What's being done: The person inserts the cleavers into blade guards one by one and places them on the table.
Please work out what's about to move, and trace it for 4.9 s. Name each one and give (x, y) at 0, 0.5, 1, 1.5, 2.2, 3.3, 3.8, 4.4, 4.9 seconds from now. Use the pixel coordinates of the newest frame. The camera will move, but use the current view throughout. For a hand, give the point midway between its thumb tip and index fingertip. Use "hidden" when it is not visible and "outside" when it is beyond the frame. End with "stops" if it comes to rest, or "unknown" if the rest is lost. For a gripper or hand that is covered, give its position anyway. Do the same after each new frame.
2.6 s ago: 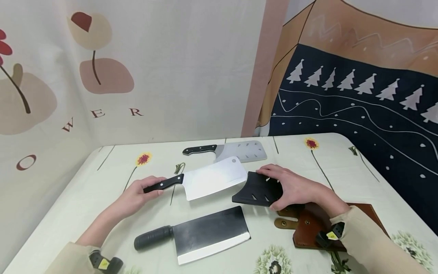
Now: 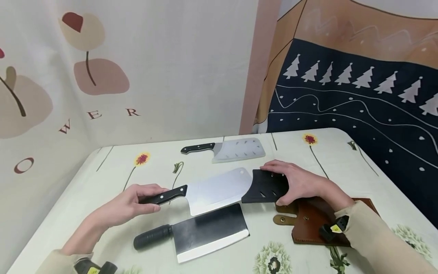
silver cleaver with riveted black handle: (205, 192) (200, 213) (198, 205) (198, 200) (195, 199) (205, 191) (212, 189) (223, 191) (226, 189)
black slotted blade guard: (271, 186) (271, 208) (266, 201) (266, 194) (262, 190) (265, 185) (262, 183) (249, 190) (247, 189)
left hand: (159, 201) (153, 211) (157, 204) (156, 199) (153, 198) (165, 192) (173, 191) (189, 196) (193, 196)
right hand: (262, 185) (257, 206) (251, 200) (259, 193) (260, 187) (262, 182) (260, 181) (249, 187) (247, 185)

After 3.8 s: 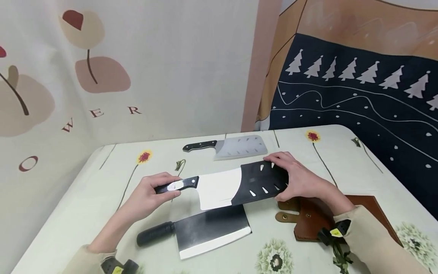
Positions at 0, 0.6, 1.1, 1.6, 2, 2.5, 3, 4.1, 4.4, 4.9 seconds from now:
silver cleaver with riveted black handle: (214, 186) (224, 189) (227, 187) (225, 178) (227, 173) stops
black slotted blade guard: (264, 180) (251, 187) (249, 186) (245, 179) (246, 174) stops
left hand: (174, 189) (190, 193) (194, 193) (190, 181) (187, 176) (183, 177) (182, 178) (167, 189) (166, 195) (160, 206)
right hand: (262, 179) (251, 185) (249, 183) (244, 177) (245, 172) (246, 172) (246, 173) (249, 172) (252, 170) (282, 176)

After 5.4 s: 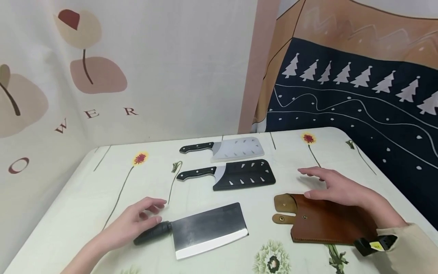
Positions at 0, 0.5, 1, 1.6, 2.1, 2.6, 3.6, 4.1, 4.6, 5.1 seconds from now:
dark cleaver with round black handle: (196, 230) (196, 230) (197, 230) (196, 230) (201, 232) (207, 236) (211, 235) stops
brown leather sheath: (326, 219) (326, 219) (328, 221) (328, 220) (320, 219) (311, 221) (300, 227) (298, 225) stops
left hand: (157, 210) (159, 216) (157, 233) (157, 233) (162, 230) (166, 232) (169, 230) stops
right hand: (295, 182) (299, 193) (306, 217) (305, 219) (299, 220) (288, 222) (278, 231) (277, 229) stops

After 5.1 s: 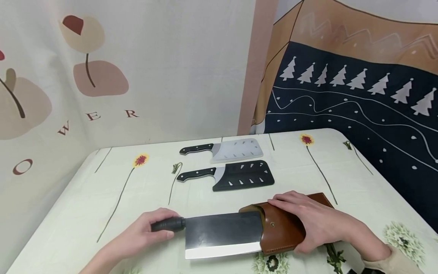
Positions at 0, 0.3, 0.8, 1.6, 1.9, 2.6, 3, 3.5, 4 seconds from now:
dark cleaver with round black handle: (211, 232) (213, 231) (216, 230) (229, 226) (229, 224) (226, 219) (224, 216) stops
brown leather sheath: (292, 224) (292, 223) (285, 223) (273, 222) (269, 220) (264, 221) (260, 222) stops
left hand: (171, 228) (173, 227) (176, 226) (193, 222) (199, 220) (203, 219) (207, 218) stops
right hand: (272, 227) (271, 226) (265, 226) (250, 225) (247, 223) (241, 225) (236, 226) stops

